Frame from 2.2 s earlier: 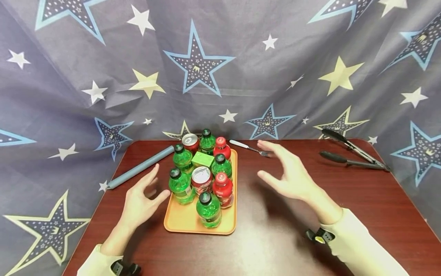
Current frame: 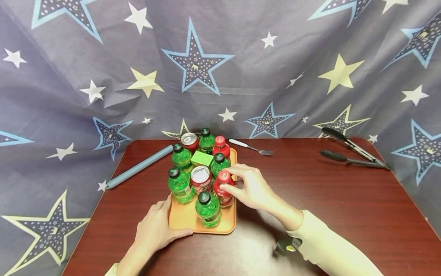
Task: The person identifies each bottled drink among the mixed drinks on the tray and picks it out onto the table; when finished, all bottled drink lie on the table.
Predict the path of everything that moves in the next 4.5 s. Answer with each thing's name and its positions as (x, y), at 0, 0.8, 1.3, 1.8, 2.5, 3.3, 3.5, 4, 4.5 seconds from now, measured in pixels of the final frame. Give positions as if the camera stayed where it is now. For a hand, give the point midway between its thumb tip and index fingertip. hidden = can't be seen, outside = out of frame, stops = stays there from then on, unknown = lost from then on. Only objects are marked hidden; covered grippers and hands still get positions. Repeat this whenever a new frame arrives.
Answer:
red drink bottle with red cap: (223, 190) (262, 163) (288, 163) (308, 160) (329, 160) (351, 161) (355, 162) (362, 164) (363, 165)
right hand: (216, 181) (259, 151) (286, 149) (309, 146) (331, 145) (359, 144) (363, 145) (371, 148) (373, 149)

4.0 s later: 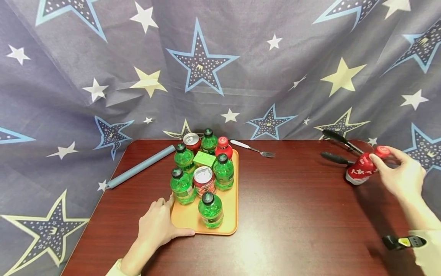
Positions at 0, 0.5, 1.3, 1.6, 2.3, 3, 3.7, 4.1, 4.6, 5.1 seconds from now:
right hand: (372, 151) (374, 152) (373, 126) (351, 114) (292, 109) (244, 131) (223, 151) (218, 159) (217, 162) (214, 168)

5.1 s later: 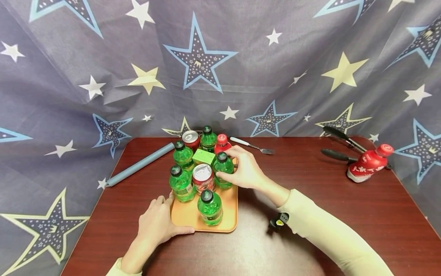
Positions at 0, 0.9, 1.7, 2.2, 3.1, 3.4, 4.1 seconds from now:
green drink bottle with black cap: (223, 170) (224, 173) (227, 171) (239, 162) (275, 159) (284, 157) (312, 158)
right hand: (214, 166) (215, 170) (216, 169) (229, 160) (266, 154) (275, 151) (303, 153)

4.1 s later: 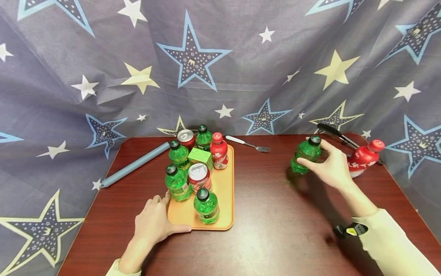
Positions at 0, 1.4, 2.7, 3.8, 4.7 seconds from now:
green drink bottle with black cap: (307, 155) (373, 176) (381, 182) stops
right hand: (298, 150) (362, 169) (374, 172) (402, 125) (312, 101)

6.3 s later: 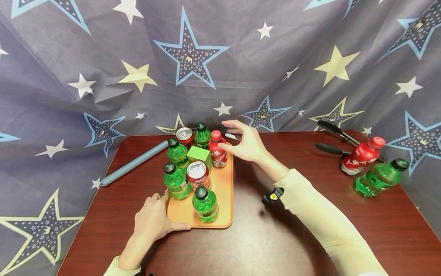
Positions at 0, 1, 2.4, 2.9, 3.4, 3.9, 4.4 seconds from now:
red drink bottle with red cap: (218, 150) (218, 149) (219, 148) (229, 136) (252, 129) (278, 132) (300, 141)
right hand: (216, 134) (211, 145) (211, 148) (221, 136) (243, 129) (268, 132) (291, 141)

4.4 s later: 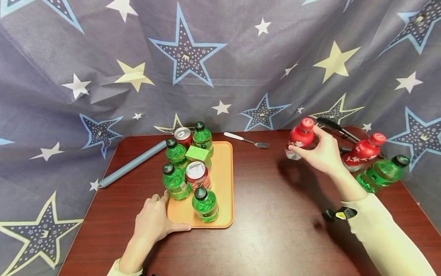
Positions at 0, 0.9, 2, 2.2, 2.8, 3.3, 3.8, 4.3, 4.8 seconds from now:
red drink bottle with red cap: (300, 139) (337, 156) (354, 175) (356, 178) (361, 183) (362, 183) (364, 183) (353, 187) (353, 187)
right hand: (291, 139) (326, 156) (344, 173) (346, 178) (351, 183) (354, 185) (358, 184) (371, 156) (317, 133)

